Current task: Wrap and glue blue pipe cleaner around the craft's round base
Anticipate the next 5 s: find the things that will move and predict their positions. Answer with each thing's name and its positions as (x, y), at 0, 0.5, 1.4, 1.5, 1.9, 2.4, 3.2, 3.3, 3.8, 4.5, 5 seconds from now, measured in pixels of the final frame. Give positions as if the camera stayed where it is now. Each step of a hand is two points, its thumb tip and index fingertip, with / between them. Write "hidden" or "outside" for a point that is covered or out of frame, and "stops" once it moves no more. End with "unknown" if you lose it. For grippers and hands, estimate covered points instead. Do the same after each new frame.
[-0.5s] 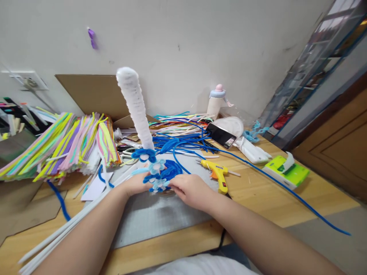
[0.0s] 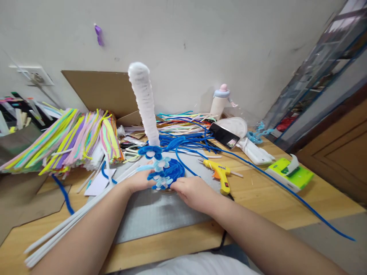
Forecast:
blue and white pipe cleaner craft with round base: (158, 157) (161, 156) (162, 156) (162, 156) (164, 155) (165, 156) (166, 155) stops
long blue pipe cleaner: (185, 166) (185, 167) (184, 167) (184, 167) (186, 166) (182, 164) (190, 155) stops

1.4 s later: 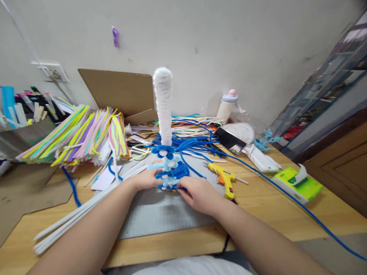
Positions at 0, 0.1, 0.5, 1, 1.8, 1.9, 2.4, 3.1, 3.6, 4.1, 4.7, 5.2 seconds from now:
blue and white pipe cleaner craft with round base: (168, 156) (168, 156) (170, 155) (171, 156) (172, 156) (172, 156) (174, 155) (176, 155) (175, 155) (172, 155) (176, 154) (181, 154)
long blue pipe cleaner: (190, 168) (190, 168) (191, 167) (188, 165) (197, 156) stops
left hand: (169, 182)/(174, 174) (168, 181)/(174, 174) (170, 183)/(175, 170) (169, 183)/(173, 172) (161, 181)/(168, 172) (160, 183)/(165, 174) (166, 194)/(170, 179) (158, 193)/(166, 179) (166, 182)/(168, 182) (168, 185)/(169, 182) (167, 182)/(169, 180) (163, 185)/(166, 184)

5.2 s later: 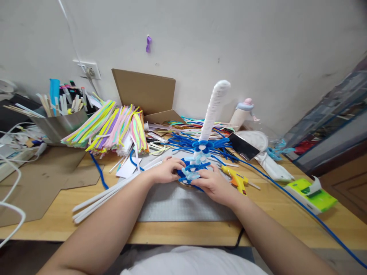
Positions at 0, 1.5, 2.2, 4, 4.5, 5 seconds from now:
left hand: (182, 178)/(184, 178) (185, 167)/(183, 163) (179, 153)/(176, 155) (189, 177)/(190, 173) unknown

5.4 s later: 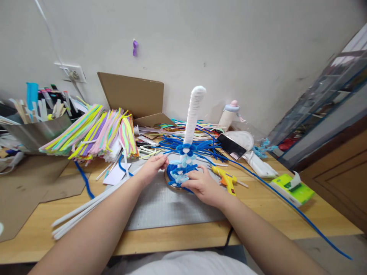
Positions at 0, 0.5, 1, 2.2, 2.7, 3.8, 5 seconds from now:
blue and white pipe cleaner craft with round base: (186, 154) (186, 154) (184, 155) (176, 158) stops
left hand: (169, 159)/(167, 166) (161, 149)/(157, 159) (166, 183)/(165, 172) (172, 202)/(181, 186) (169, 201)/(179, 188) (169, 189)/(165, 196) (170, 198)/(174, 191)

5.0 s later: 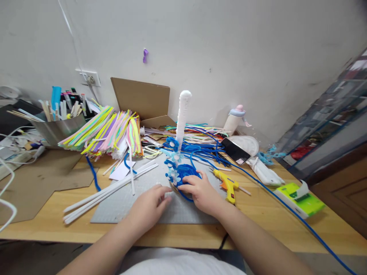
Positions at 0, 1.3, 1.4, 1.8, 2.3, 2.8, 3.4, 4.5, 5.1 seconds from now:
yellow hot glue gun: (228, 183) (227, 183) (227, 184) (235, 176) (219, 187) (215, 192) (202, 191) (218, 193) (224, 191)
left hand: (169, 196)/(173, 190) (169, 204)/(186, 191) (171, 204)/(185, 191) (171, 206)/(185, 193) (173, 205)/(184, 195) stops
right hand: (191, 192)/(178, 191) (224, 186)/(233, 194) (224, 188)/(232, 193) (233, 185)/(232, 185) (214, 198)/(210, 200) (207, 195)/(206, 204) (196, 195)/(194, 194) (212, 198)/(210, 199) (218, 194)/(218, 200)

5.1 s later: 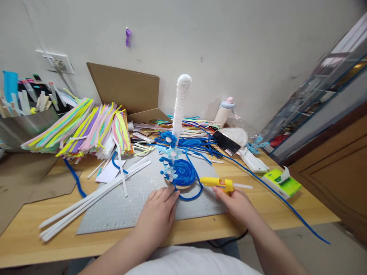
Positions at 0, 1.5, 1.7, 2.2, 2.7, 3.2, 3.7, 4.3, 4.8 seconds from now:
yellow hot glue gun: (221, 183) (229, 176) stops
long blue pipe cleaner: (200, 182) (202, 174) (203, 173) (201, 168) (198, 164) (196, 159) stops
left hand: (172, 204)/(182, 194) (162, 202)/(177, 188) (162, 202)/(177, 188) (170, 204)/(184, 189) (174, 205)/(185, 188) (175, 206)/(184, 188) (175, 206)/(181, 187) stops
right hand: (215, 188)/(214, 193) (193, 193)/(188, 194) (193, 189)/(191, 191) (198, 184)/(197, 186) (198, 179)/(197, 180) (197, 177)/(192, 174) stops

